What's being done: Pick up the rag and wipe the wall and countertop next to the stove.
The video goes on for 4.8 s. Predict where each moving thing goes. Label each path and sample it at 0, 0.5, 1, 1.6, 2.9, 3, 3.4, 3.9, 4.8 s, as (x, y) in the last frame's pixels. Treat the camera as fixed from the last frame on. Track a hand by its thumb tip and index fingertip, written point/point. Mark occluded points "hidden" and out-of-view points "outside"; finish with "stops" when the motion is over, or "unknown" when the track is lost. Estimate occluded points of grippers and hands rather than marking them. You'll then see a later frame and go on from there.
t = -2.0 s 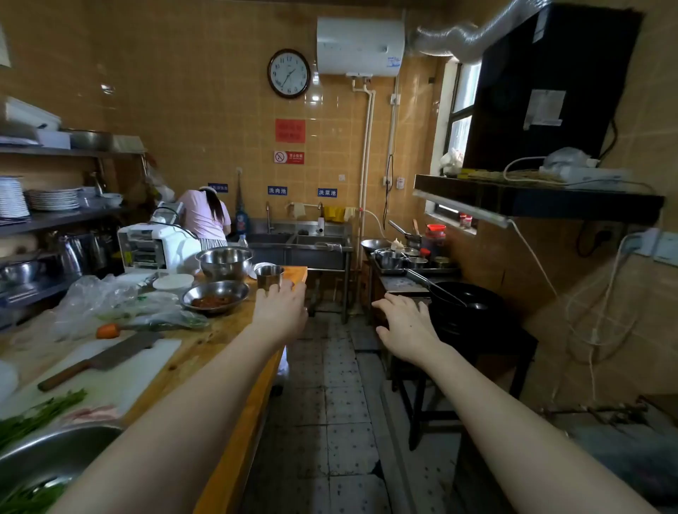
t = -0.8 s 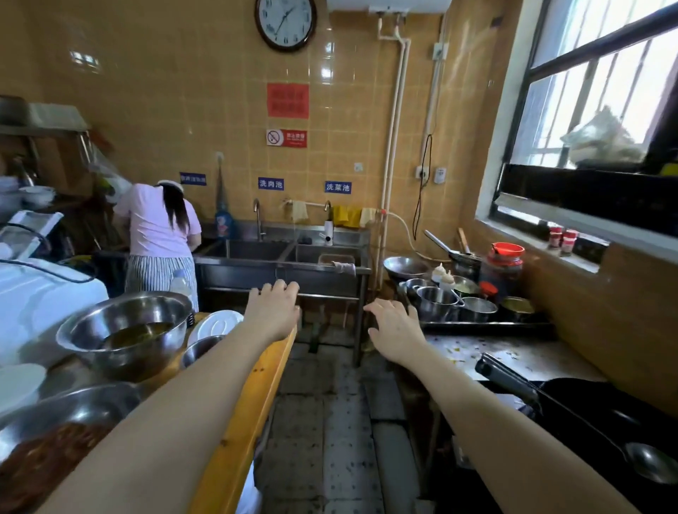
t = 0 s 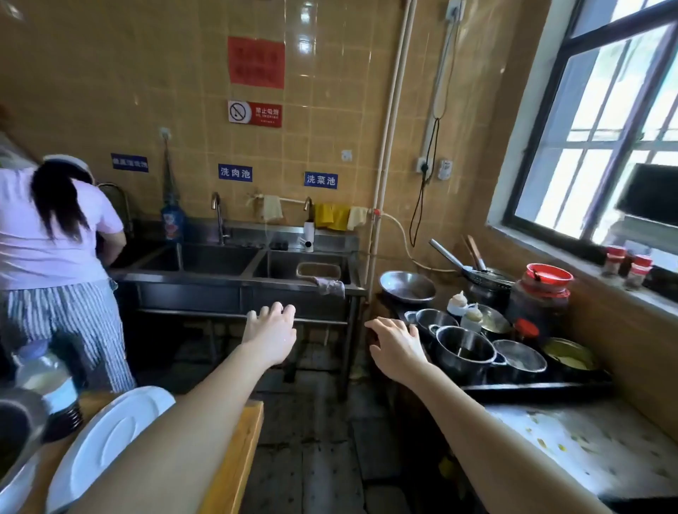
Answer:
gray rag: (329, 287) (329, 287) (329, 287) (329, 287) (355, 277) (364, 271) (418, 272) (487, 305) (588, 362)
left hand: (293, 326)/(291, 309) (315, 276)/(311, 268) (299, 266)/(297, 263) (301, 273)/(299, 270) (328, 267)/(328, 266) (337, 265)/(337, 263) (386, 263)/(388, 260) (451, 282)/(454, 277) (546, 310)/(557, 308)
right hand: (375, 343)/(367, 319) (377, 288)/(372, 275) (360, 274)/(357, 265) (336, 278)/(335, 273) (361, 266)/(358, 264) (372, 261)/(369, 260) (428, 264)/(425, 262) (500, 296)/(500, 292) (606, 356)/(612, 356)

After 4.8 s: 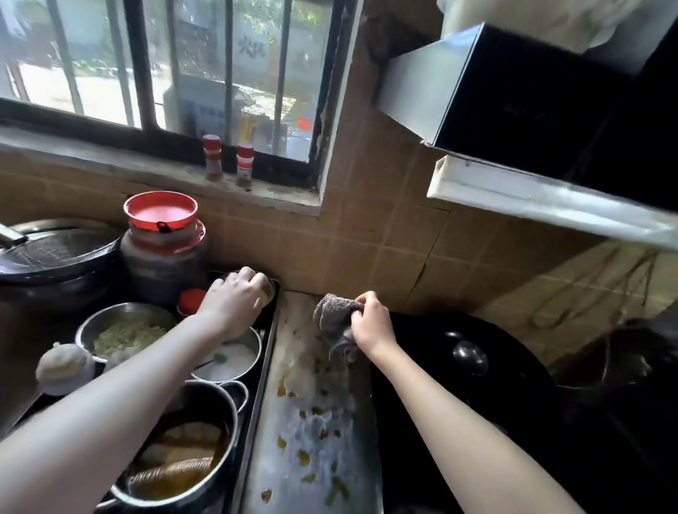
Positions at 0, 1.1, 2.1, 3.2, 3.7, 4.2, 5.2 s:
gray rag: (337, 323) (408, 292) (425, 219) (414, 224) (411, 238) (430, 247) (425, 253)
left hand: (261, 295)/(262, 279) (326, 285)/(328, 273) (362, 283)/(360, 267) (351, 302)/(342, 291) (359, 308)/(349, 297) (365, 321)/(356, 309) (358, 315)/(349, 306)
right hand: (360, 313)/(356, 305) (422, 276)/(413, 276) (437, 211)/(431, 201) (429, 225)/(415, 204) (419, 248)/(402, 233) (439, 254)/(423, 236) (438, 258)/(423, 241)

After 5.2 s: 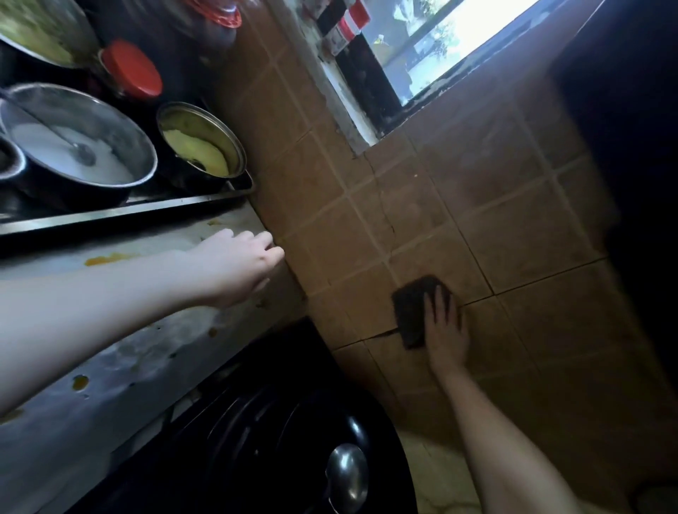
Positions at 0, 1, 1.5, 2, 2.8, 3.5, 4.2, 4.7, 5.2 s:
gray rag: (420, 311) (481, 371) (506, 371) (453, 418) (405, 395) (556, 426) (453, 460) (469, 456) (579, 405)
left hand: (276, 271)/(279, 254) (378, 345)/(376, 316) (409, 395)/(406, 363) (401, 415)/(398, 377) (386, 429)/(383, 402) (451, 475)/(444, 443) (421, 489)/(420, 457) (418, 484)/(423, 448) (433, 464)/(429, 425)
right hand: (428, 330)/(431, 295) (506, 420)/(498, 373) (511, 396)/(509, 355) (469, 450)/(461, 406) (408, 412)/(400, 384) (561, 465)/(568, 427) (455, 487)/(450, 444) (475, 486)/(485, 447) (556, 416)/(602, 410)

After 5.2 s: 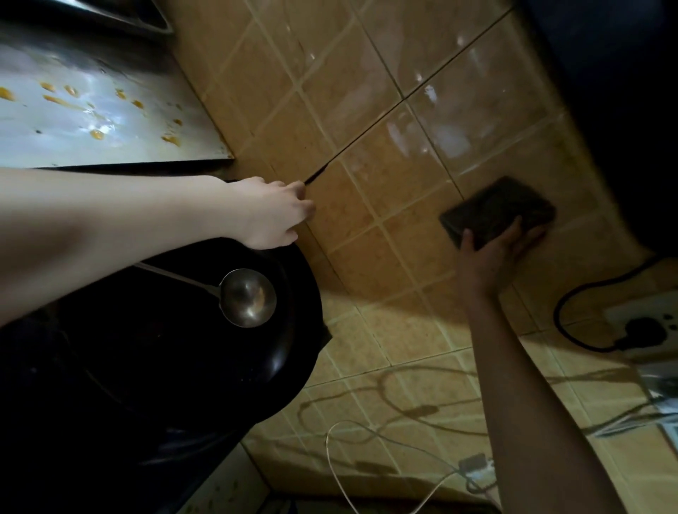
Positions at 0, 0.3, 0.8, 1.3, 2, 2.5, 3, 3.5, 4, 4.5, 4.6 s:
gray rag: (496, 215) (418, 236) (404, 232) (481, 116) (349, 126) (319, 45) (294, 166) (377, 116) (414, 162) (348, 171) (333, 151)
left hand: (300, 231)/(306, 205) (287, 229)/(293, 204) (269, 181)/(273, 162) (273, 96)/(287, 77) (131, 30)/(142, 23) outside (111, 22)/(130, 26) (158, 28)/(171, 26) (149, 23)/(169, 24) (112, 26)/(135, 23) (97, 19)/(122, 16)
right hand: (471, 231)/(521, 218) (413, 260)/(424, 221) (413, 255)/(411, 212) (453, 159)/(500, 93) (359, 141)/(356, 94) (326, 69)/(327, 13) (300, 171)/(293, 153) (394, 144)/(388, 98) (425, 186)/(427, 142) (370, 184)/(360, 148) (353, 169)/(342, 125)

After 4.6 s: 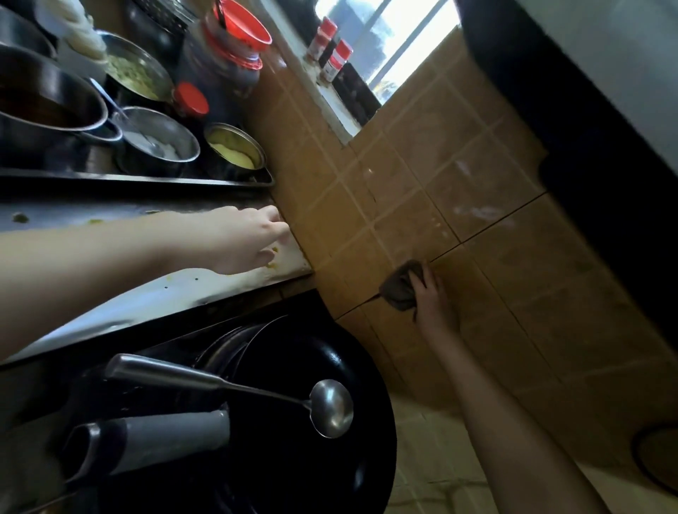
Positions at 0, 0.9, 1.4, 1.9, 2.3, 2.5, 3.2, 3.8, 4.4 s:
gray rag: (404, 286) (296, 255) (336, 414) outside outside outside outside outside outside
left hand: (275, 251)/(283, 239) (155, 224)/(177, 216) (253, 313)/(278, 306) outside outside outside outside outside outside
right hand: (421, 301)/(411, 267) (319, 287)/(319, 231) (348, 461)/(369, 392) outside outside outside outside outside outside

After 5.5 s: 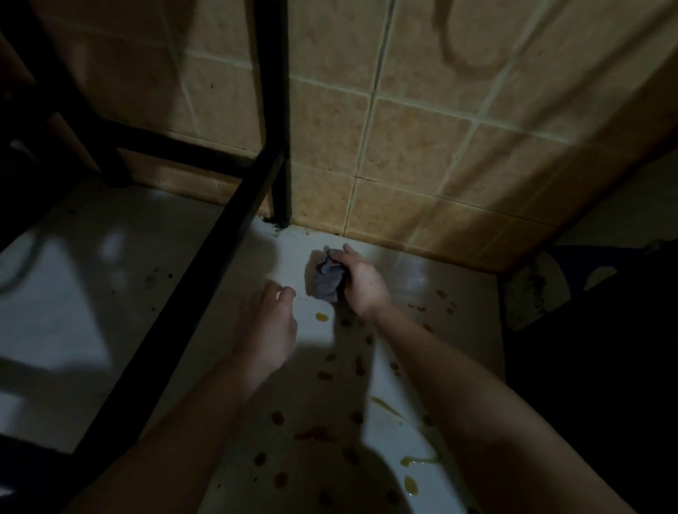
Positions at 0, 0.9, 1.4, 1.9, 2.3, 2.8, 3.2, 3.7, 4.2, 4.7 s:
gray rag: (329, 277) (351, 271) (444, 302) (367, 298) (454, 326) (326, 335) (425, 356) (377, 347) (304, 334) (347, 345)
left hand: (290, 311)/(294, 292) (291, 312)/(292, 299) (298, 318)/(299, 309) (290, 320)/(289, 313) (300, 332)/(302, 321) (295, 335)/(295, 326) (336, 341)/(338, 325) (283, 376)/(288, 356) (256, 377)/(259, 349) (262, 392)/(269, 368)
right hand: (345, 278)/(331, 249) (355, 286)/(352, 272) (440, 307)/(451, 306) (361, 309)/(360, 294) (454, 336)/(455, 324) (326, 355)/(317, 334) (423, 374)/(420, 362) (373, 363)/(370, 343) (302, 357)/(289, 333) (344, 363)/(335, 341)

